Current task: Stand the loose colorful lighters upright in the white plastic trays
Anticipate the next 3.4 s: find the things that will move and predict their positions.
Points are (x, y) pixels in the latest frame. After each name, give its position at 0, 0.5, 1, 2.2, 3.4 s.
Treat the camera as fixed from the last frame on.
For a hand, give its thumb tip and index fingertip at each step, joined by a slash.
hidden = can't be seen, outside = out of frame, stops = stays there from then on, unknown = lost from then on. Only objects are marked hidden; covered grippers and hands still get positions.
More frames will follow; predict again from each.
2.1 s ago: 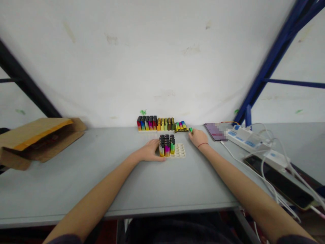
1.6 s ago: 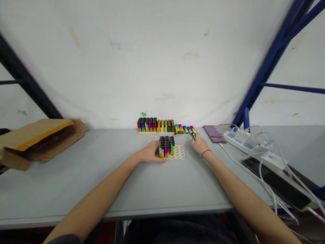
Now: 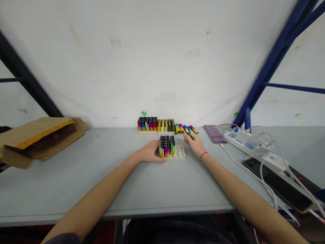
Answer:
green gradient lighter: (191, 136) (196, 135) (197, 135) (193, 136) (172, 152)
right hand: (183, 134)/(186, 141) (191, 133)/(194, 141) (191, 132)/(194, 141) (186, 133)/(191, 140) (178, 141)/(176, 138)

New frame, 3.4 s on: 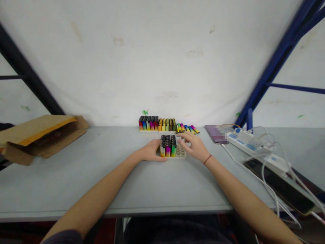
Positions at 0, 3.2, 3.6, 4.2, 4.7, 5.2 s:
magenta gradient lighter: (195, 129) (196, 137) (192, 135) (179, 139) stops
right hand: (179, 140)/(177, 138) (197, 131)/(194, 139) (187, 132)/(187, 134) (177, 141)/(178, 135) (177, 142)/(175, 137) (189, 136)/(188, 127)

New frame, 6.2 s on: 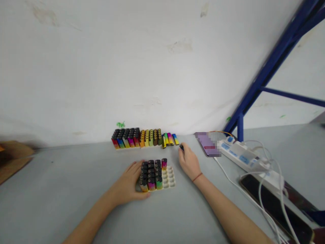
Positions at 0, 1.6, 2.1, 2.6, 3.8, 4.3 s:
blue gradient lighter: (182, 148) hidden hidden (180, 155) (167, 170) (167, 170)
blue gradient lighter: (176, 139) (176, 139) (176, 139) (176, 139) (175, 140) (183, 147)
left hand: (146, 194)/(150, 166) (148, 200)/(153, 167) (148, 198)/(151, 166) (149, 198)/(152, 165) (150, 199)/(152, 164) (151, 200)/(153, 164)

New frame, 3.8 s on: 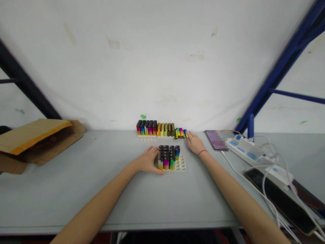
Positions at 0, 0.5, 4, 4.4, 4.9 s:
blue gradient lighter: (186, 134) (193, 140) (194, 145) (187, 150) (179, 155)
right hand: (189, 138)/(186, 134) (192, 142)/(191, 141) (195, 137)/(193, 143) (185, 145)/(185, 147) (180, 154)/(179, 154)

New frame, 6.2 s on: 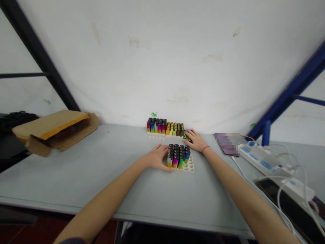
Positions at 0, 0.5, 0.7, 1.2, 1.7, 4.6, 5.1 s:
red gradient lighter: hidden (199, 134) (201, 138) (201, 138) hidden (202, 145) (199, 149)
right hand: (185, 141)/(185, 133) (183, 142)/(184, 133) (186, 144)/(186, 135) (184, 143)/(184, 135) (195, 138)/(196, 132) (202, 139)/(196, 143) unknown

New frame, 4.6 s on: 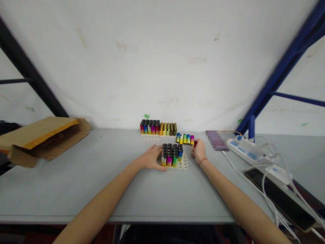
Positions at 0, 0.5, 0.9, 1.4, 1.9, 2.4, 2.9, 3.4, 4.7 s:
red gradient lighter: (196, 144) (192, 147) (189, 151) (185, 155) (181, 158) stops
magenta gradient lighter: (192, 140) (192, 140) (192, 140) (192, 140) (192, 140) (193, 140) (197, 141) (198, 143) hidden

